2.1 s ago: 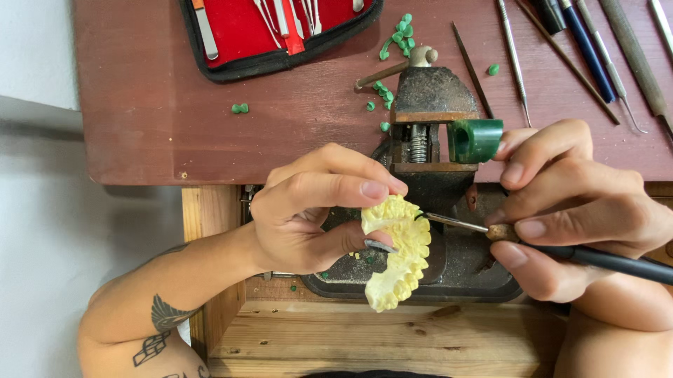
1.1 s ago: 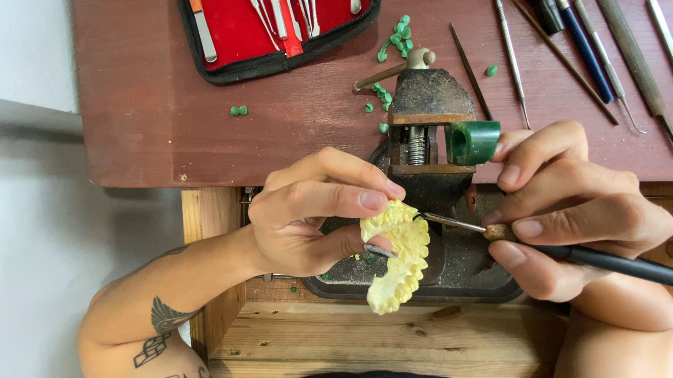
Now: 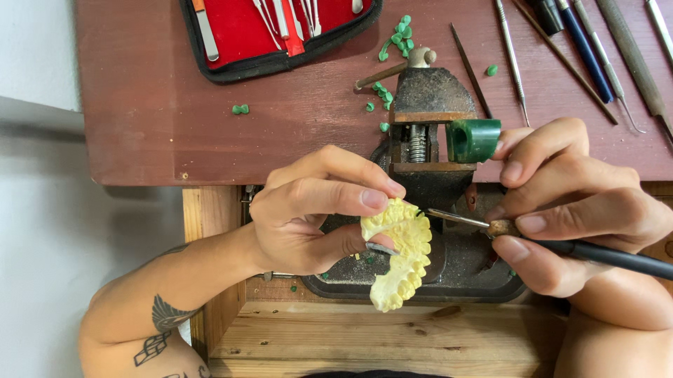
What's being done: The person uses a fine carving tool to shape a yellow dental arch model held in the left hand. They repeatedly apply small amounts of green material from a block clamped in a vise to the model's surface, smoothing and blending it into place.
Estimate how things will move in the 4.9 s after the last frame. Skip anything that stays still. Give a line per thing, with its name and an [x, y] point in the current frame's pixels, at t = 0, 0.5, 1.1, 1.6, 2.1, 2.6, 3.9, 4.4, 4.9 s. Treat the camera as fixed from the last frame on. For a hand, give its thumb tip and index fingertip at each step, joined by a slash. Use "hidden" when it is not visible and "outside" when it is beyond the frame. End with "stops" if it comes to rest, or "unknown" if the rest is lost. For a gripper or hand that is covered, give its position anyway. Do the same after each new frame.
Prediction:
yellow dental arch model: [411, 253] [410, 252] [414, 253] [415, 254] [415, 256] [414, 255] [414, 255] [407, 250] [397, 236]
dark-handled electric wax carving pen: [565, 246] [568, 243] [565, 241] [568, 240] [565, 238] [566, 238] [565, 239] [629, 197] [626, 126]
left hand: [381, 228]/[376, 207] [384, 231]/[372, 200] [379, 227]/[374, 215] [377, 229]/[375, 219] [373, 235]/[376, 220] [378, 230]/[373, 220] [387, 236]/[368, 212] [384, 238]/[374, 197] [369, 222]/[376, 182]
right hand: [503, 240]/[534, 229] [506, 237]/[537, 225] [504, 236]/[536, 223] [512, 238]/[543, 224] [504, 235]/[538, 219] [506, 235]/[540, 219] [503, 232]/[540, 220] [566, 210]/[606, 182] [596, 142]/[618, 108]

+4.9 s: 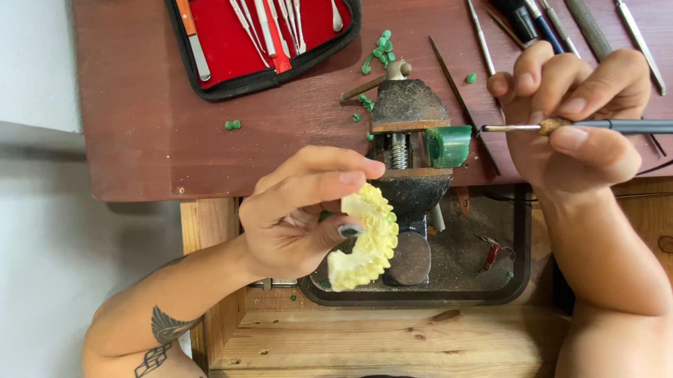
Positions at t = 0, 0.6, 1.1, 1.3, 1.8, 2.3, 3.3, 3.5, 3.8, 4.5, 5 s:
yellow dental arch model: [376, 238] [374, 227] stops
dark-handled electric wax carving pen: [593, 126] [591, 125] [592, 125] [591, 125] [592, 124] [592, 124] [543, 249] [537, 244] [532, 244] stops
left hand: [351, 226]/[355, 188] [290, 231]/[359, 174] [338, 271]/[354, 171] [331, 272]/[368, 182] [343, 277]/[366, 174] [354, 288]/[366, 177] [332, 264]/[374, 213] [338, 263]/[375, 213] [340, 264]/[376, 214] stops
right hand: [566, 142]/[584, 109] [555, 138]/[575, 111] [555, 138]/[575, 111] [554, 140]/[577, 109] [553, 139]/[575, 108] [558, 137]/[575, 109] [485, 253]/[511, 238] [479, 244]/[503, 233] stops

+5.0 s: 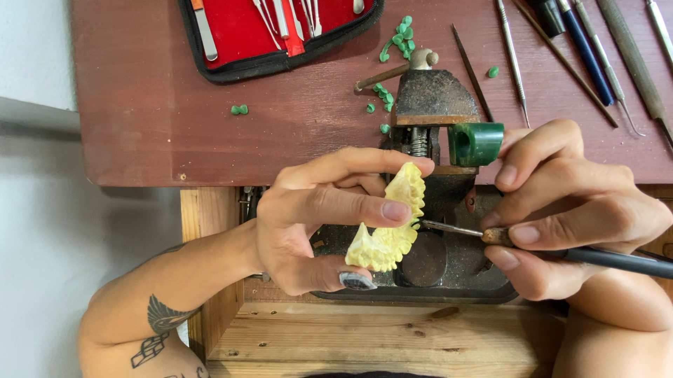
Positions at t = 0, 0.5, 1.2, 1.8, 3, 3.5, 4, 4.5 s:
yellow dental arch model: [397, 228] [397, 228] [397, 229] [399, 230] [400, 231] [398, 229] [415, 250] [415, 250]
left hand: [363, 267]/[399, 218] [358, 269]/[398, 218] [359, 270]/[400, 218] [364, 273]/[401, 219] [367, 277]/[405, 222] [371, 282]/[393, 209] [406, 313]/[364, 223] [418, 306]/[348, 229]
right hand: [497, 247]/[531, 238] [496, 246]/[532, 239] [497, 242]/[528, 234] [499, 244]/[528, 235] [499, 243]/[527, 231] [507, 242]/[537, 229] [513, 244]/[545, 231] [503, 241]/[532, 228]

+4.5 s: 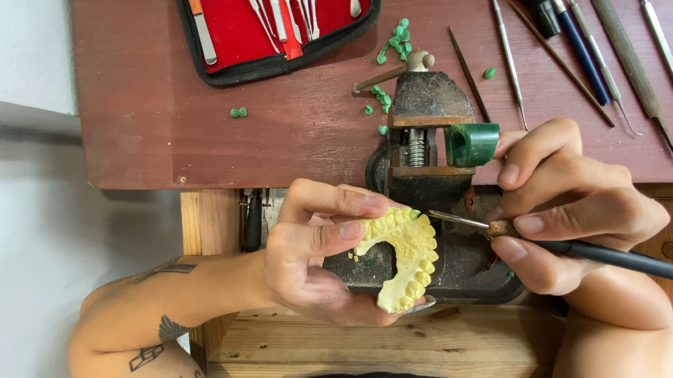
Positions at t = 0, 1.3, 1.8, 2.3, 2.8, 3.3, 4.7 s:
yellow dental arch model: [413, 251] [412, 252] [410, 252] [410, 243] [410, 242] stops
dark-handled electric wax carving pen: [565, 246] [568, 244] [638, 188] [625, 129] stops
left hand: [417, 306]/[346, 230] [412, 307]/[346, 229] [401, 302]/[350, 218] [373, 305]/[371, 197] [388, 298]/[386, 252] [387, 295]/[386, 250] [387, 289]/[387, 240]
right hand: [501, 241]/[529, 228] [506, 237]/[535, 224] [569, 200]/[607, 177] [586, 144]/[607, 112] [582, 142]/[606, 113] [583, 142]/[608, 116] [579, 143]/[610, 116]

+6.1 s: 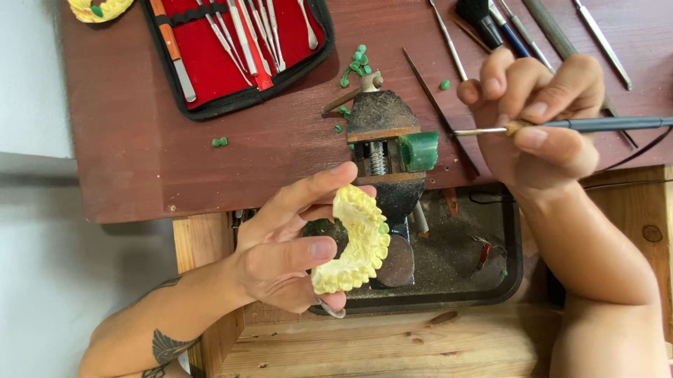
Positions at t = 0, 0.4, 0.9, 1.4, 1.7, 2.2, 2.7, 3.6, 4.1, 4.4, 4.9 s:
yellow dental arch model: [365, 242] [353, 240] [351, 240] [358, 242] [359, 242] stops
dark-handled electric wax carving pen: [564, 126] [525, 238] [516, 242] [512, 241] [512, 241] [514, 239] [516, 238] stops
left hand: [337, 298]/[332, 243] [310, 291]/[324, 239] [321, 299]/[328, 235] [330, 307]/[339, 247] [332, 308]/[341, 245] [333, 307]/[339, 247] [333, 307]/[335, 246] [343, 303]/[335, 249] [344, 306]/[335, 249] [350, 301]/[335, 246] [352, 303]/[337, 247]
right hand: [525, 143]/[547, 117] [470, 249]/[492, 233] [464, 246]/[486, 235] [467, 243]/[489, 233] [470, 240]/[492, 233] [471, 240]/[490, 231] [470, 236]/[490, 230] stops

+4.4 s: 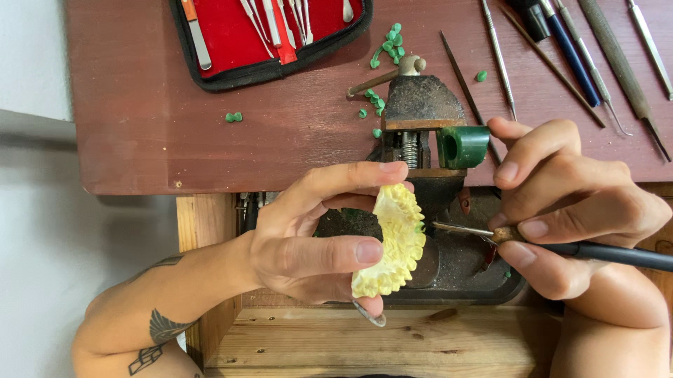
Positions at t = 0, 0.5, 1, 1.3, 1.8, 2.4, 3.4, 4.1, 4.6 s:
yellow dental arch model: [401, 243] [401, 244] [401, 243] [402, 248] [408, 257] [411, 260] [421, 256] [427, 254] [428, 251]
dark-handled electric wax carving pen: [567, 248] [567, 248] [568, 247] [620, 200] [615, 137] stops
left hand: [378, 303]/[372, 244] [380, 305]/[375, 246] [379, 307]/[373, 249] [391, 301]/[378, 258] [402, 286]/[386, 236] [398, 331]/[386, 268] [401, 259]/[394, 246] [403, 262]/[381, 251] [402, 263]/[377, 252]
right hand: [511, 240]/[537, 235] [508, 238]/[536, 234] [514, 242]/[541, 238] [564, 203]/[588, 188] [573, 151]/[594, 120] [568, 147]/[591, 118] [563, 147]/[591, 121] stops

